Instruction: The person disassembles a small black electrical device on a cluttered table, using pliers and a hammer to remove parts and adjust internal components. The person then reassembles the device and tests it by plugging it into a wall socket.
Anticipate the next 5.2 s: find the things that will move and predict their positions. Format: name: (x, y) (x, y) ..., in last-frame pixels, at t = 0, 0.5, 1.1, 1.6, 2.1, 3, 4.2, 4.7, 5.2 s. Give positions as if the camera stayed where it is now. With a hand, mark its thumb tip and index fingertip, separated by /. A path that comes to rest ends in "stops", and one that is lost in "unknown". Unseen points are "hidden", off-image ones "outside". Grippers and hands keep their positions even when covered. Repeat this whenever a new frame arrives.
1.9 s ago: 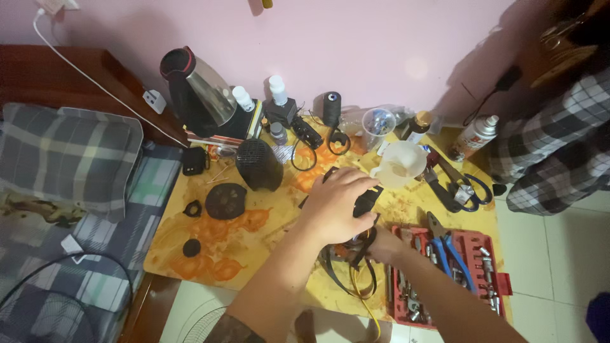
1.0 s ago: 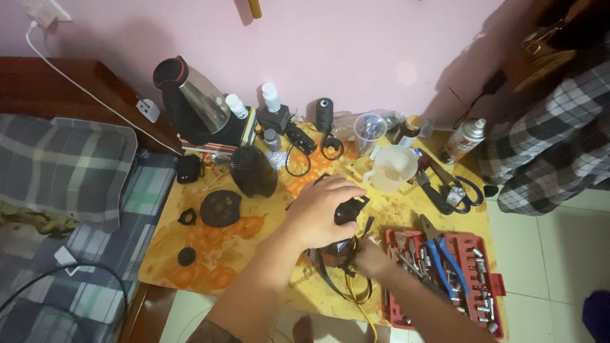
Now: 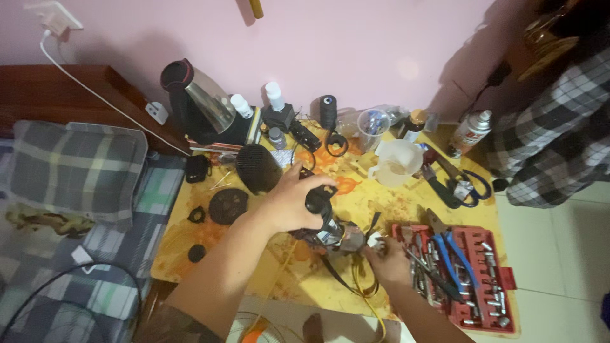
black fan motor assembly with mounting bracket: (324, 221) (331, 232) (337, 238) (336, 239) (332, 236) (329, 232) (331, 231) (334, 233) (342, 234)
ratchet wrench with black handle: (379, 248) (375, 245) (364, 244) (355, 243) (351, 242) (373, 266) (357, 244) (359, 247) (362, 250)
left hand: (320, 225)/(336, 182) (320, 249)/(330, 185) (322, 254)/(349, 200) (322, 255)/(352, 205) (322, 249)/(347, 199) (321, 242)/(344, 192) (323, 239)/(344, 190) (327, 242)/(349, 190) (339, 240)/(359, 191)
right hand: (367, 251)/(379, 246) (362, 243)/(371, 242) (366, 249)/(371, 243) (349, 245)/(348, 250) (345, 237)/(345, 250) (349, 244)/(349, 252) (352, 241)/(352, 248) (352, 242)/(352, 248) (353, 246)/(351, 254)

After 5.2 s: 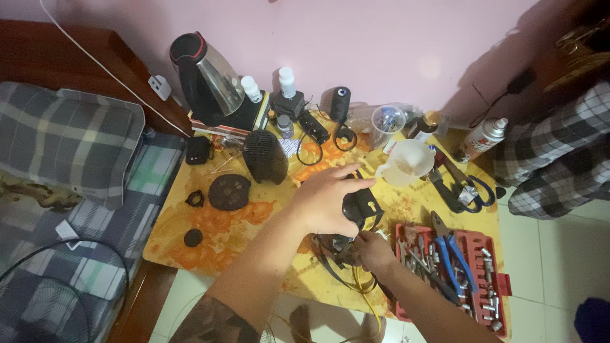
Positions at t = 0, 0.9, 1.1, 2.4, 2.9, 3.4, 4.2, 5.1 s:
black fan motor assembly with mounting bracket: (353, 224) (354, 221) (350, 218) (344, 217) stops
ratchet wrench with black handle: (362, 242) (369, 272) (371, 267) (381, 270) (373, 267) (369, 248) (357, 234) (352, 244)
left hand: (349, 230)/(374, 181) (345, 230)/(373, 186) (342, 228)/(368, 180) (338, 225)/(360, 175) stops
right hand: (354, 237)/(351, 245) (353, 240)/(349, 244) (353, 236)/(351, 242) (368, 250)/(362, 239) (368, 234)/(357, 239) (362, 234)/(355, 239) (358, 232)/(353, 238) (354, 244)/(358, 249)

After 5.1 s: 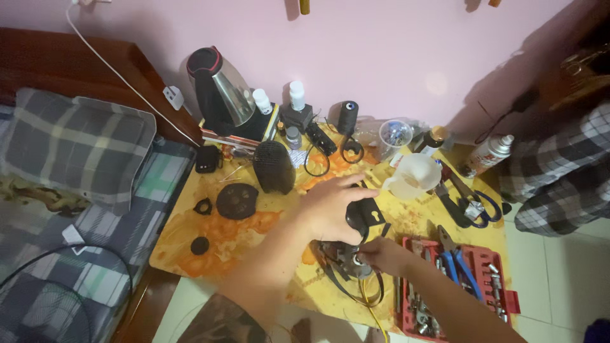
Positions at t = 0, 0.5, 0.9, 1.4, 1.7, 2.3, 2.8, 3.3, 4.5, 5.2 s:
black fan motor assembly with mounting bracket: (355, 233) (355, 234) (340, 227) (337, 228) (328, 219) (307, 215) (284, 229) (282, 244) (275, 248) (277, 246)
ratchet wrench with black handle: (360, 258) (363, 264) (389, 270) (406, 283) (415, 295) (423, 302) (376, 243) (326, 249) (324, 249) (329, 248)
left hand: (351, 239)/(376, 193) (352, 239)/(376, 191) (339, 230)/(352, 180) (349, 213)/(345, 166) (340, 181)/(313, 153) (278, 171)/(271, 176) (233, 216)/(246, 230) (241, 243)/(253, 245) (251, 283)/(232, 264) (258, 276)/(254, 248)
right hand: (362, 258)/(366, 263) (362, 262)/(365, 263) (375, 278)/(389, 267) (392, 289)/(405, 283) (400, 299)/(411, 294) (407, 305)/(418, 296) (363, 254)/(373, 239) (318, 260)/(329, 246) (332, 249)/(315, 228) (337, 249)/(322, 227)

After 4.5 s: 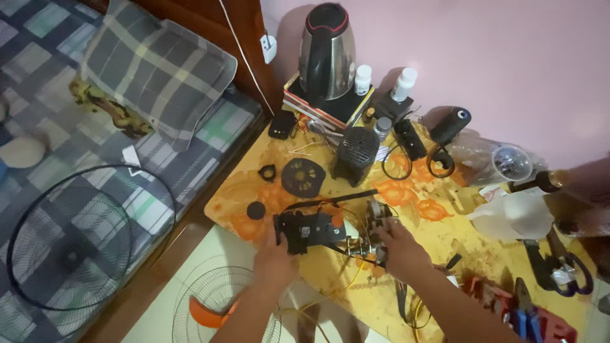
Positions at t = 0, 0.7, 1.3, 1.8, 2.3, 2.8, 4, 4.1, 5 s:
black fan motor assembly with mounting bracket: (329, 233) (332, 232) (342, 234) (341, 231) (367, 243) (366, 223) (361, 210) (362, 211) (397, 221)
ratchet wrench with black handle: (381, 252) (385, 252) (416, 259) (406, 274) (456, 267) (458, 204) (403, 269) (404, 272) (419, 307)
left hand: (296, 260)/(279, 234) (307, 257)/(310, 226) (295, 245)/(293, 217) (294, 252)/(296, 221) (319, 245)/(313, 226) (307, 237)/(310, 218) (322, 234)/(312, 213) (322, 240)/(315, 219) (379, 269)/(380, 240)
right hand: (390, 255)/(377, 227) (394, 257)/(383, 228) (413, 263)/(416, 257) (398, 284)/(404, 291) (453, 276)/(459, 272) (441, 214)/(452, 215) (389, 276)/(398, 278) (388, 279)/(396, 281) (408, 283)/(412, 287)

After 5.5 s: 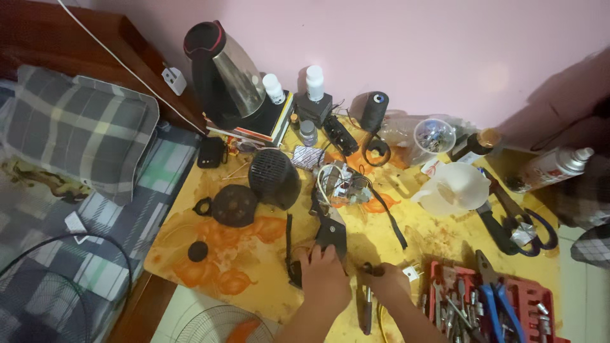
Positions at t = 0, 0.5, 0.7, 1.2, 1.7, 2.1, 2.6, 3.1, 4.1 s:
black fan motor assembly with mounting bracket: (331, 229) (319, 239) (321, 240) (324, 238) stops
ratchet wrench with black handle: (367, 303) (361, 296) stops
open-end wrench: hidden hidden hidden hidden hidden (388, 260) (339, 239) (338, 234) (340, 230)
left hand: (346, 275)/(334, 255) (286, 272)/(287, 260) (283, 275)/(283, 263) (329, 301)/(306, 271) (331, 293)/(310, 241) stops
right hand: (360, 275)/(375, 274) (355, 268)/(371, 272) (357, 269)/(376, 272) (399, 294)/(408, 296) (424, 304)/(453, 301) (389, 276)/(388, 274) (343, 245)/(346, 246) (345, 242)/(344, 241) (362, 232)/(358, 233)

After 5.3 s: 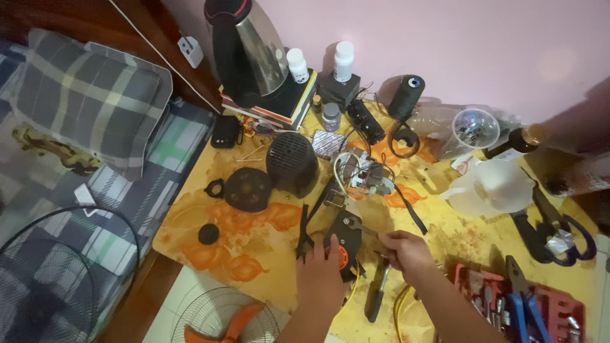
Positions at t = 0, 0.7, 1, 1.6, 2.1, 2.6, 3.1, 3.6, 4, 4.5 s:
open-end wrench: (368, 232) (354, 241) (366, 237) (359, 239) (359, 241) (398, 271) (426, 315) (423, 317) stops
blue-handled pliers: (521, 301) (521, 301) (521, 301) (521, 301) (521, 301) (521, 301) (521, 301) (521, 301) (540, 319) (532, 313)
right hand: (384, 237)/(384, 240) (358, 255)/(357, 261) (375, 243)/(376, 245) (362, 249)/(367, 249) (361, 250)/(363, 249) (399, 285)/(398, 284) (420, 327)/(425, 330) (421, 330)/(426, 333) (524, 339)/(551, 339) (519, 328)/(548, 329)

